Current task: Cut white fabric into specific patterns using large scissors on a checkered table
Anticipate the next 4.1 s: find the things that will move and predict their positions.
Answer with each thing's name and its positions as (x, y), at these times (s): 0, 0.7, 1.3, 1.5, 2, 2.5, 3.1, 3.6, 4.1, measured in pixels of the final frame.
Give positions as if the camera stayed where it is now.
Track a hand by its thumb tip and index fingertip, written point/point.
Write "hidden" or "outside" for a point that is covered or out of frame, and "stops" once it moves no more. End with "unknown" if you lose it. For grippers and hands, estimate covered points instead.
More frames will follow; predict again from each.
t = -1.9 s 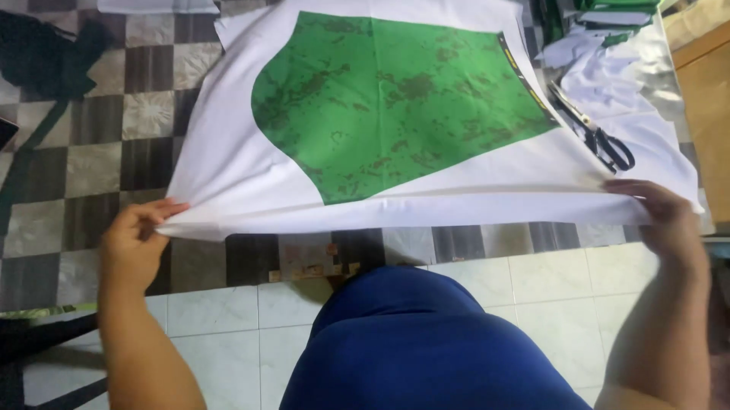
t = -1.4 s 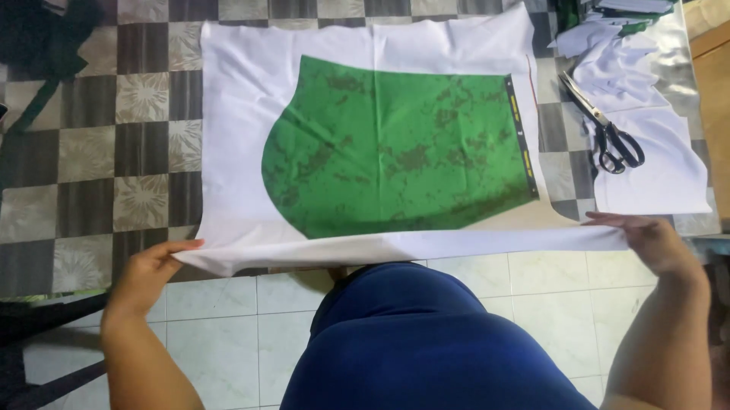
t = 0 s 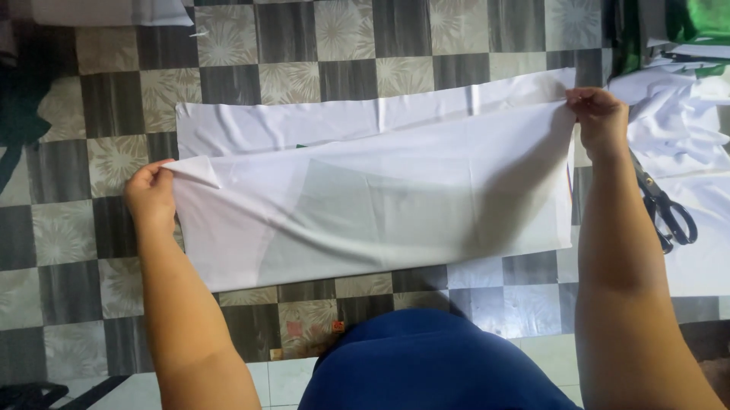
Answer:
white fabric with green print: (376, 188) (375, 185) (366, 181) (365, 185) (364, 183) (370, 174) (373, 188) (376, 199) (380, 220)
left hand: (165, 172)/(170, 161) (158, 163)/(163, 153) (157, 164)/(162, 156) (156, 164)/(160, 156) (156, 162)/(160, 155) (259, 211)/(248, 189) (212, 305)/(210, 298) (203, 296)/(204, 296) (248, 229)/(254, 218)
right hand: (571, 99)/(571, 93) (553, 71)/(552, 62) (544, 64)/(548, 56) (544, 63)/(547, 56) (543, 61)/(543, 51) (515, 153)/(516, 128) (535, 235)/(532, 214) (546, 254)/(546, 248) (548, 297)/(549, 293)

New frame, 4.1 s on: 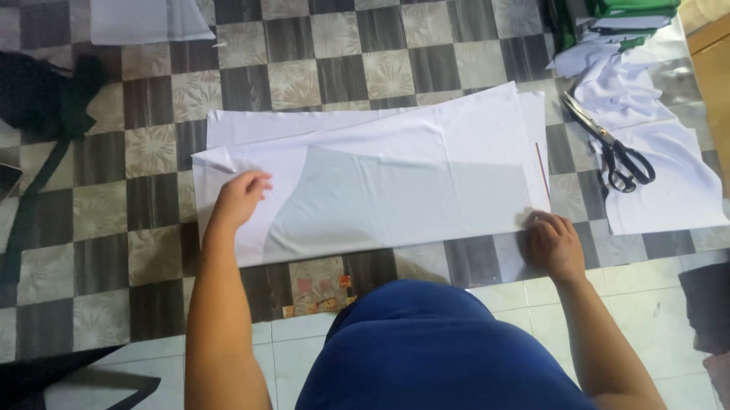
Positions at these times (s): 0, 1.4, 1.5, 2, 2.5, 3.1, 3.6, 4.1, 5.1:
white fabric with green print: (376, 177) (366, 177) (367, 176) (368, 178) (366, 170) (360, 178) (361, 179) stops
left hand: (263, 185)/(268, 177) (238, 133)/(239, 124) (238, 133)/(239, 123) (236, 130)/(237, 121) (253, 137)/(224, 107) (207, 250)/(186, 248) (204, 250)/(197, 252) (196, 250)/(193, 252) (203, 256)/(197, 259)
right hand: (534, 232)/(534, 228) (489, 114)/(481, 103) (484, 112)/(480, 99) (484, 90)/(487, 88) (508, 85)/(511, 76) (541, 201)/(552, 200) (542, 209)/(547, 211) (540, 211)/(546, 213) (529, 161)/(533, 164)

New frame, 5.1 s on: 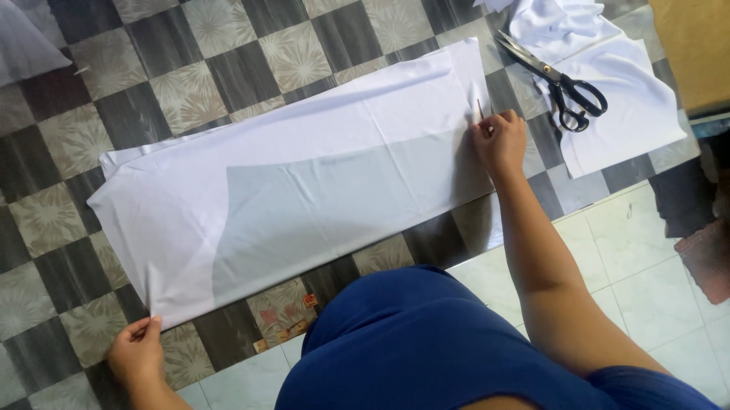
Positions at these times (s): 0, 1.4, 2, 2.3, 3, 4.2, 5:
left hand: (156, 318)/(151, 321) (152, 317)/(131, 317) (199, 256)/(161, 243) (205, 174)/(197, 151) (191, 152)/(186, 148) (222, 219)/(191, 200) (401, 202)/(379, 168)
right hand: (475, 127)/(480, 129) (476, 122)/(480, 118) (413, 180)/(427, 139) (409, 169)/(423, 131) (424, 77)/(426, 66) (437, 165)/(452, 130) (558, 128)/(578, 106)

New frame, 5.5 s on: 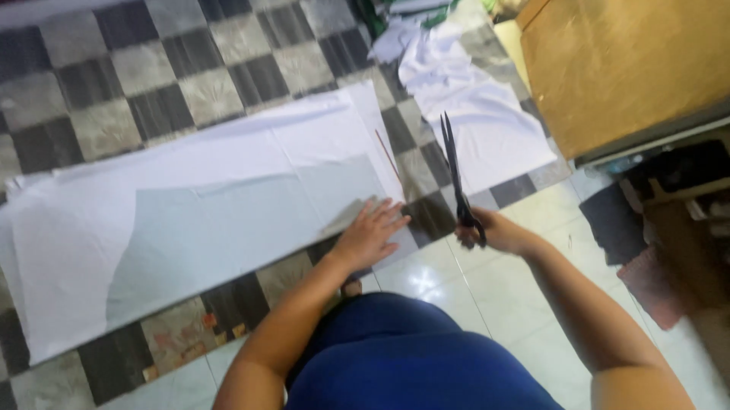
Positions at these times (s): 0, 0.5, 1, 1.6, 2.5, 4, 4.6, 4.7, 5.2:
large black-handled scissors: (461, 199) (420, 275) (403, 243) (408, 235) (407, 237) (387, 199) (387, 198) (385, 193) (381, 187)
left hand: (394, 245)/(405, 218) (373, 222)/(374, 223) (370, 221)/(382, 212) (374, 219)/(384, 209) (374, 220)/(385, 208) (373, 214)/(382, 205) stops
right hand: (454, 232)/(460, 233) (431, 302)/(436, 317) (412, 270)/(415, 283) (415, 262)/(419, 270) (416, 268)/(421, 278) (394, 229)/(404, 242) (394, 229)/(404, 242) (392, 222)/(401, 234) (382, 215)/(395, 226)

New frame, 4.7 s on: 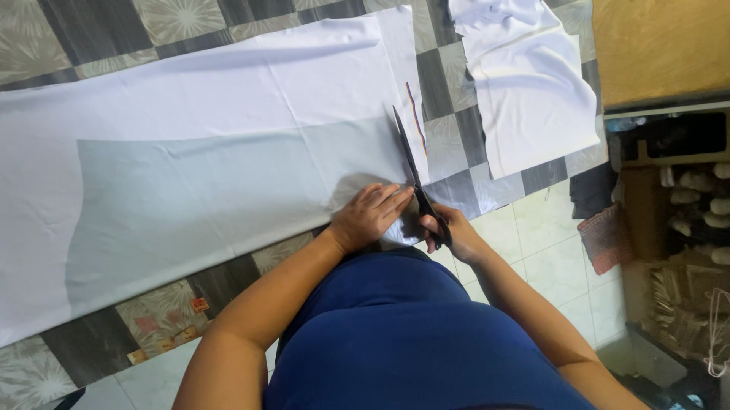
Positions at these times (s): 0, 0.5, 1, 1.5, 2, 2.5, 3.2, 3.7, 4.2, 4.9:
large black-handled scissors: (417, 186) (412, 175) (407, 146) (406, 144) (399, 124) (391, 92) (393, 92) (504, 115) (571, 136) (494, 171)
white fabric strip with red line: hidden hidden (407, 87) (407, 87) (407, 87) (407, 87) (407, 87) (414, 83) outside hidden
left hand: (401, 208)/(409, 200) (402, 207)/(408, 200) (397, 207)/(409, 199) (397, 207)/(408, 200) (400, 209)/(408, 201) (397, 208)/(407, 200) (397, 208)/(408, 200) (405, 138)/(418, 93) outside (296, 198)/(292, 185)
right hand: (419, 217)/(424, 228) (407, 206)/(418, 216) (409, 176)/(414, 186) (405, 174)/(414, 184) (394, 152)/(405, 165) (387, 116)/(399, 136) (391, 113)/(401, 131) (496, 146)/(481, 146) (551, 169)/(534, 167) (496, 204)/(499, 196)

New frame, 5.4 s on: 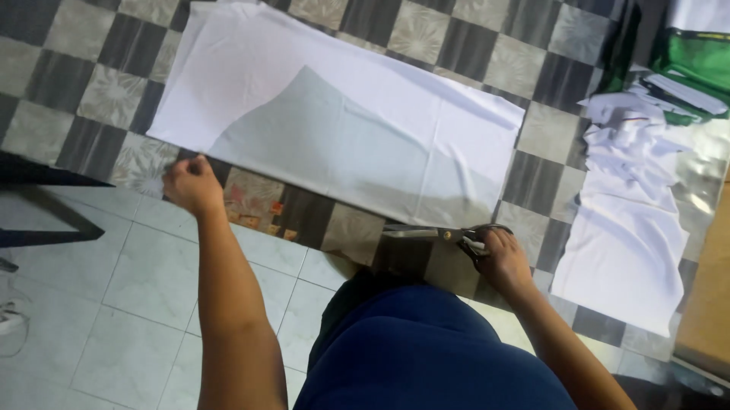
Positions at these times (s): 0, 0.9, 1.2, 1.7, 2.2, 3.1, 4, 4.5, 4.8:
white fabric with green print: (336, 123) (322, 132) (302, 141) (326, 154) (326, 154) (317, 125) (316, 129) (308, 131) (308, 131)
large black-handled scissors: (449, 236) (416, 260) (442, 248) (553, 172) (551, 172) (548, 157) (548, 157) (548, 157) (552, 166)
left hand: (199, 157)/(189, 162) (169, 141)/(166, 149) (160, 142)/(137, 140) (348, 188)/(340, 162) (317, 157)/(311, 138) (238, 16)/(238, 12) (232, 12)/(235, 6) (277, 73)/(274, 42) (293, 109)/(285, 70)
right hand: (475, 253)/(479, 240) (444, 271)/(446, 263) (458, 269)/(462, 256) (550, 215)/(566, 203) (551, 218)/(565, 199) (492, 138)/(496, 135) (496, 136)/(497, 131) (505, 168)/(505, 157) (549, 204)/(564, 180)

